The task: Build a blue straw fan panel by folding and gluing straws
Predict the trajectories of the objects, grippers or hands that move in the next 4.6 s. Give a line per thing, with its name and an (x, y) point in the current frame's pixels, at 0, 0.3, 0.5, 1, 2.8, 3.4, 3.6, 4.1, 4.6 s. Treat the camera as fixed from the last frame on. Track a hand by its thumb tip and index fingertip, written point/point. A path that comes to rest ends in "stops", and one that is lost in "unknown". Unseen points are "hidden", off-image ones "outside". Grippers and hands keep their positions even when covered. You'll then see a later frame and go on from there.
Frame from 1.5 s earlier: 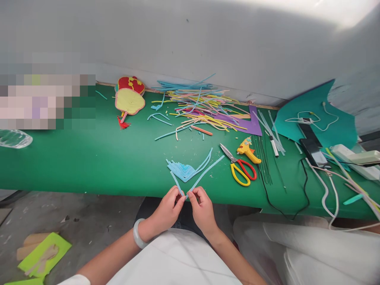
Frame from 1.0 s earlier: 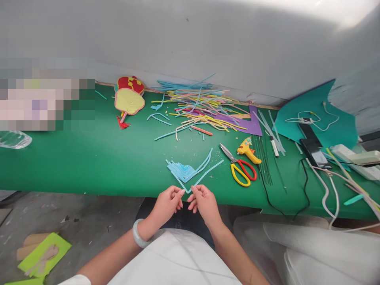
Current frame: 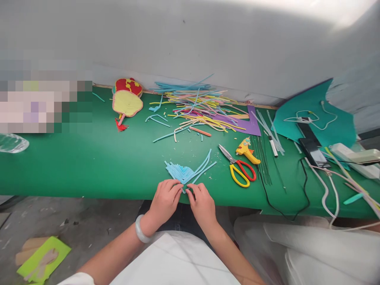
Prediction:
long light blue straw: (193, 181) (195, 183) (195, 182) (198, 176) (200, 170) stops
blue straw fan panel: (182, 173) (185, 174) (185, 174) (183, 171) (182, 165) (189, 182) stops
yellow hot glue gun: (245, 150) (245, 150) (245, 150) (245, 150) (293, 154) (237, 180) (229, 184) (226, 186) (225, 187)
left hand: (180, 189)/(184, 186) (182, 168)/(182, 165) (185, 168)/(182, 166) (184, 168)/(183, 164) (181, 159)/(182, 154) (192, 174)/(192, 171) (192, 176)/(190, 176) stops
right hand: (188, 189)/(187, 187) (185, 191)/(187, 187) (187, 188)/(187, 184) (189, 182)/(188, 176) (266, 159)/(261, 159) (228, 185)/(220, 186) (222, 190)/(213, 194) (218, 193)/(213, 199) (216, 194)/(213, 201)

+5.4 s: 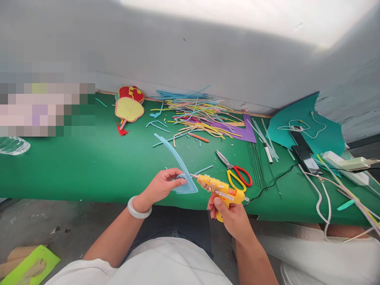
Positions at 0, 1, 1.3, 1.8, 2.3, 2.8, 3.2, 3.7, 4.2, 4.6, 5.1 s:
blue straw fan panel: (186, 184) (184, 181) (182, 180) (181, 178) (179, 177) (178, 176) stops
yellow hot glue gun: (221, 191) (221, 192) (222, 193) (222, 193) (222, 192) (219, 192) (219, 192) (218, 193) (217, 194) stops
left hand: (187, 181)/(187, 180) (183, 177)/(184, 176) (181, 174)/(182, 173) (181, 172)/(181, 172) (177, 169)/(177, 170) (176, 166)/(175, 167) (174, 164)/(175, 166) (175, 165)/(176, 168) (175, 163)/(175, 167) (174, 163)/(174, 167) (173, 163)/(171, 166)
right hand: (212, 197)/(210, 207) (213, 198)/(211, 210) (213, 198)/(212, 210) (213, 198)/(212, 210) (212, 198)/(212, 211) (210, 198)/(208, 210) (208, 198)/(208, 210) (207, 198)/(207, 211) (207, 199)/(207, 212) (206, 201)/(206, 212) (205, 203)/(205, 212)

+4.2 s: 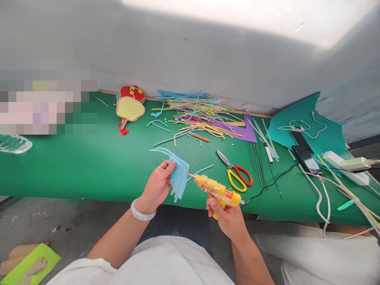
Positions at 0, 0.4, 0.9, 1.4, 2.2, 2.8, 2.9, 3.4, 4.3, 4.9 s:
blue straw fan panel: (179, 175) (179, 175) (177, 174) (177, 173) (175, 172) (175, 171) (175, 171) (174, 170) (173, 169) (176, 173)
yellow hot glue gun: (218, 192) (217, 193) (216, 195) (214, 196) (212, 199) (211, 200) (211, 201) (210, 202) (210, 204) (212, 201)
left hand: (176, 162)/(176, 166) (176, 162)/(175, 166) (174, 161)/(173, 165) (174, 161)/(172, 163) (170, 159)/(170, 160) (170, 159)/(170, 159) (170, 158)/(170, 159) (168, 158)/(168, 159) (167, 157)/(168, 158) (172, 160)/(172, 159)
right hand: (208, 197)/(208, 211) (207, 199)/(207, 211) (206, 201)/(206, 211) (206, 202)/(206, 212) (204, 204)/(205, 214) (202, 206)/(204, 214) stops

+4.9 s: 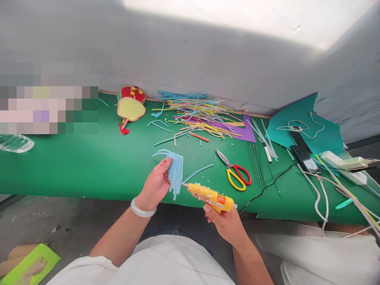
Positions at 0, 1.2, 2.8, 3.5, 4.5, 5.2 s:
blue straw fan panel: (176, 171) (177, 171) (168, 163) (183, 159) (183, 165) (182, 168)
yellow hot glue gun: (211, 198) (212, 196) (251, 156) stops
left hand: (172, 158)/(172, 158) (174, 159)/(174, 160) (167, 151)/(167, 154) (192, 153)/(186, 156) (189, 162)/(188, 163) (189, 164)/(187, 164)
right hand: (202, 205)/(203, 211) (203, 203)/(202, 209) (252, 152)/(254, 160) (191, 186)/(191, 186) (182, 185)/(186, 181) (184, 187)/(182, 187)

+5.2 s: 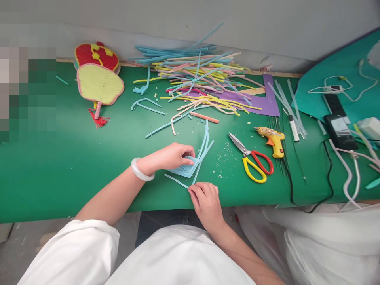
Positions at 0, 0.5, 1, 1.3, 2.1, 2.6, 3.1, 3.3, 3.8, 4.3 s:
blue straw fan panel: (186, 167) (188, 173) (188, 176) (188, 178) stops
left hand: (195, 163)/(192, 161) (195, 170)/(191, 167) (194, 172)/(191, 171) (194, 173)/(192, 172) (193, 172)/(192, 173) (193, 173)/(192, 174) (193, 173)/(192, 172) (192, 174)/(191, 173) (191, 173)/(191, 169) (193, 171)/(198, 169)
right hand: (191, 190)/(189, 190) (195, 191)/(196, 190) stops

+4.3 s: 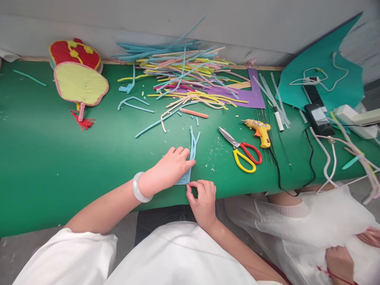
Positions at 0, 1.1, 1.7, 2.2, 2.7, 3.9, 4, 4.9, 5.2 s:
left hand: (185, 167)/(191, 165) (184, 166)/(185, 165) (185, 165)/(188, 162) (185, 166)/(186, 163) (185, 167)/(187, 163) (185, 170)/(184, 170) (185, 173)/(184, 173) (185, 177)/(184, 179) (185, 176)/(184, 179)
right hand: (190, 185)/(190, 186) (190, 186)/(190, 187) (195, 161)/(191, 157) (195, 161)/(194, 159) (196, 160)/(195, 158) (192, 187)/(192, 185) stops

